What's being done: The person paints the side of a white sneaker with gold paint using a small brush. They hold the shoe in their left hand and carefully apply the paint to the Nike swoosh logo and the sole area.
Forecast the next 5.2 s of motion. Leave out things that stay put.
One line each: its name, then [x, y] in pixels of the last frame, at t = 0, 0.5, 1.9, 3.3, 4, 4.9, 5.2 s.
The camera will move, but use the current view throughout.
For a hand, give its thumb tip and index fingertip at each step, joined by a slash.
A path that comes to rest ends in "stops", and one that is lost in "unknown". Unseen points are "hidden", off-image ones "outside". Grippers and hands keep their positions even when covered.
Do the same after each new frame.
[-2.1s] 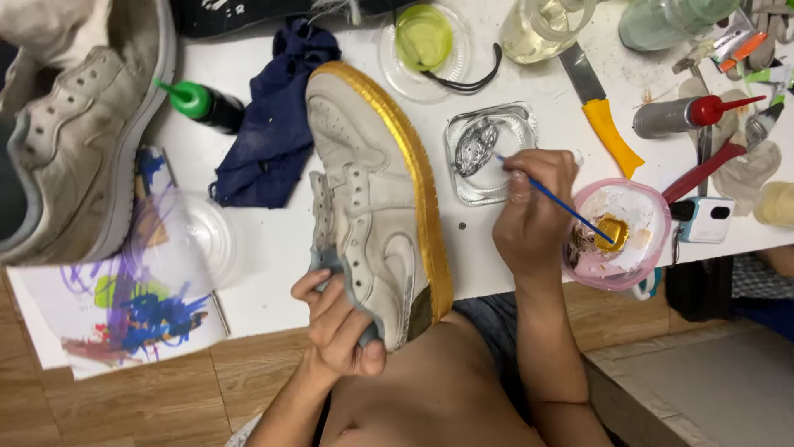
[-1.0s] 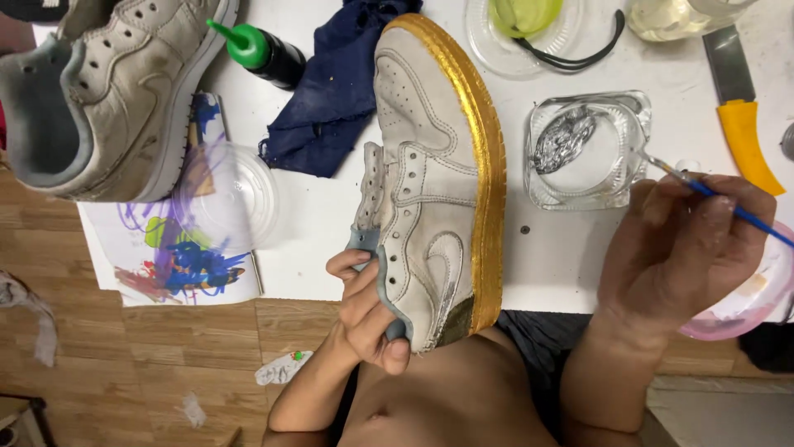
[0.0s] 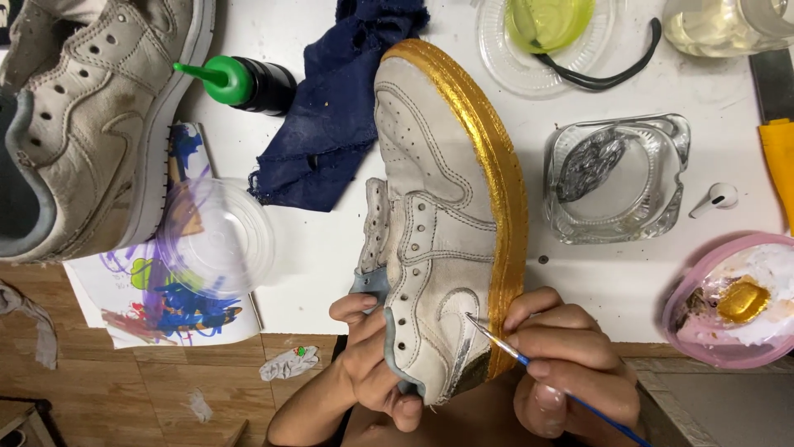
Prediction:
small blue paintbrush: [576, 399] [586, 386] [603, 392] [604, 404] [578, 426] [586, 412] [579, 419]
right hand: [557, 396]/[546, 374] [566, 386]/[544, 372] [567, 377]/[552, 370] [565, 396]/[554, 382] [536, 415]/[526, 394] [547, 399]/[539, 380] [544, 412]/[537, 385]

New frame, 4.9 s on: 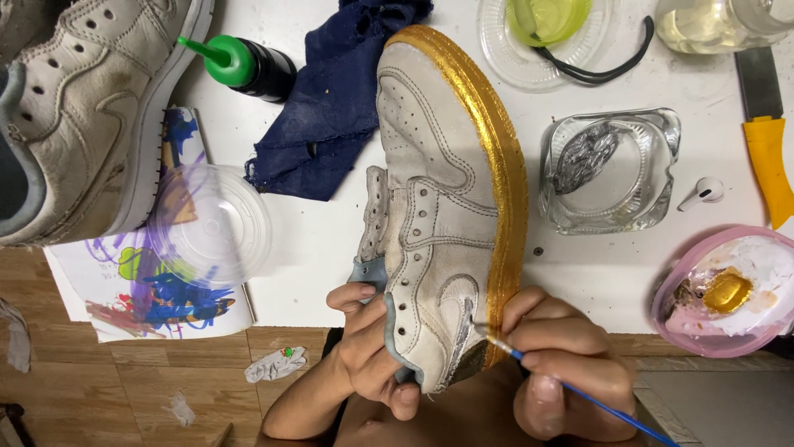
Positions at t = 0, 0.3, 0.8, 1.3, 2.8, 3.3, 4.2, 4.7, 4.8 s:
small blue paintbrush: [583, 394] [576, 401] [685, 272] [698, 262] [551, 411] [563, 409] [545, 418] [553, 422] [544, 424]
right hand: [546, 382]/[537, 365] [542, 395]/[534, 370] [618, 206]/[614, 203] [624, 206]/[613, 208] [533, 407]/[528, 385] [554, 411]/[538, 386] [533, 412]/[523, 387] [540, 418]/[533, 391] [531, 418]/[519, 393]

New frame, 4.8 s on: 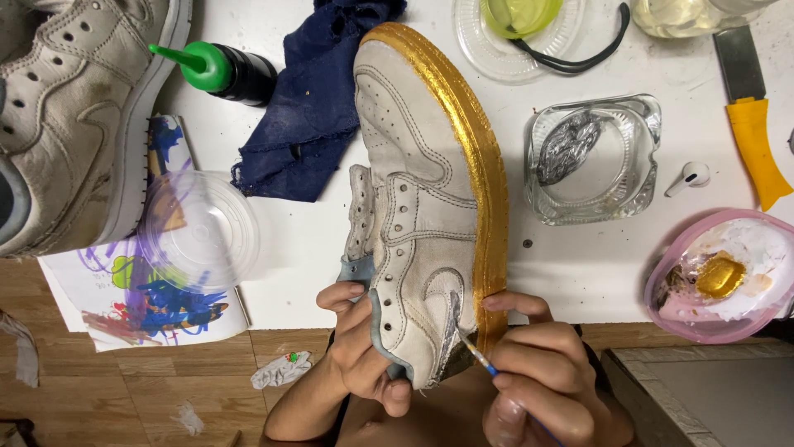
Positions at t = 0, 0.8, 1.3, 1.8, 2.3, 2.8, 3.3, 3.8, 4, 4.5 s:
small blue paintbrush: [531, 413] [540, 422] [532, 418] [546, 423] [517, 426] [548, 417] [539, 430] [531, 426] [545, 417] [542, 418]
right hand: [518, 407]/[507, 384] [527, 411]/[514, 394] [511, 410]/[509, 391] [530, 417]/[516, 397] [508, 415]/[492, 400] [529, 411]/[518, 389] [522, 426]/[508, 401] [515, 416]/[503, 396] [524, 408]/[513, 385] [523, 408]/[510, 389]

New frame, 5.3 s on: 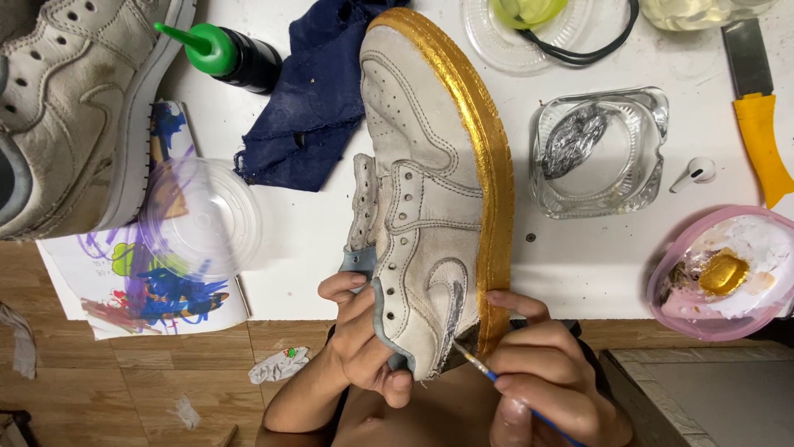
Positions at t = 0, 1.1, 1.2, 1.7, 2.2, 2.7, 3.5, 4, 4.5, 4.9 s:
small blue paintbrush: [540, 416] [550, 403] [540, 408] [547, 401] [546, 385] [543, 395] [539, 374] [689, 319] [702, 247] [712, 228]
right hand: [523, 406]/[509, 387] [529, 398]/[516, 379] [520, 398]/[510, 379] [526, 394]/[521, 373] [525, 381]/[526, 356] [525, 386]/[518, 367] [529, 366]/[525, 349] [644, 267]/[628, 253] [634, 185]/[621, 190] [662, 190]/[654, 192]

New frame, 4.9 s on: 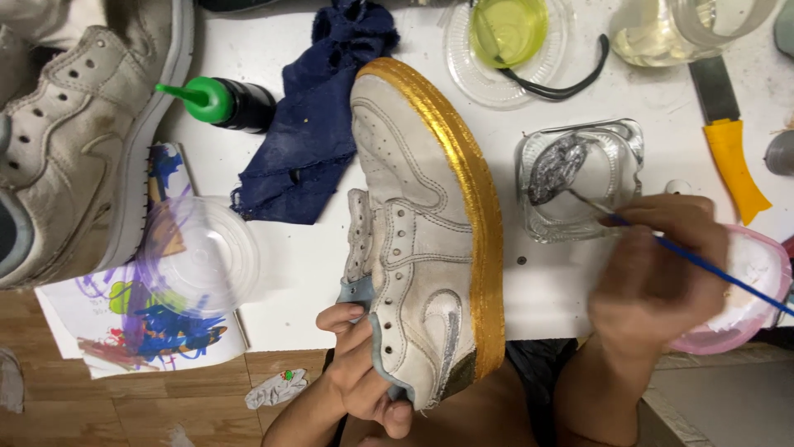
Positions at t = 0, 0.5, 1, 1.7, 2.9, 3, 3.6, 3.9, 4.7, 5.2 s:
small blue paintbrush: [689, 256] [587, 368] [566, 374] [552, 384] [576, 380] [565, 375] [567, 375] [557, 382] [538, 393] [544, 395]
right hand: [641, 220]/[634, 221] [550, 364]/[540, 343] [543, 369]/[530, 347] [523, 379]/[523, 355] [545, 373]/[530, 364] [532, 365]/[527, 353] [537, 381]/[531, 352] [539, 389]/[535, 361] [518, 384]/[515, 361] [524, 396]/[519, 367]

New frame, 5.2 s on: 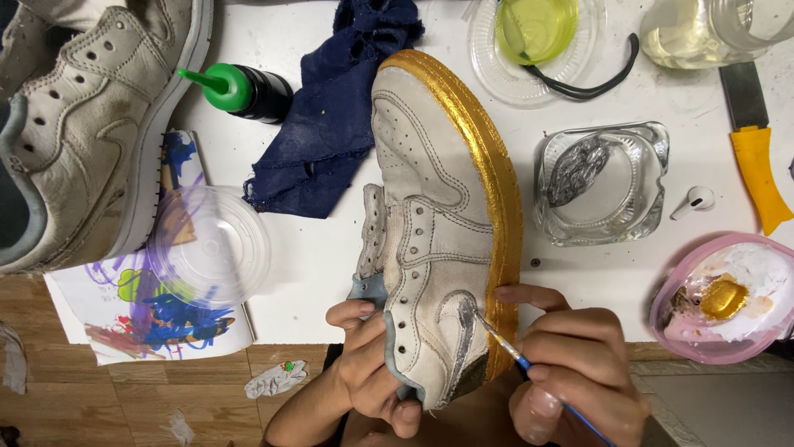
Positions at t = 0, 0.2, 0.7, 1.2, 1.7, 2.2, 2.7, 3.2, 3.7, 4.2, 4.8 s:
small blue paintbrush: [563, 402] [580, 394] [554, 397] [564, 399] [546, 404] [553, 413] [579, 400] [553, 404] [554, 410] [561, 407] [559, 417]
right hand: [544, 403]/[536, 372] [554, 394]/[556, 363] [540, 402]/[528, 363] [553, 399]/[540, 362] [529, 404]/[519, 372] [542, 412]/[523, 387] [570, 409]/[549, 374] [542, 405]/[528, 376] [550, 414]/[529, 386] [557, 411]/[541, 381] [555, 419]/[533, 397]

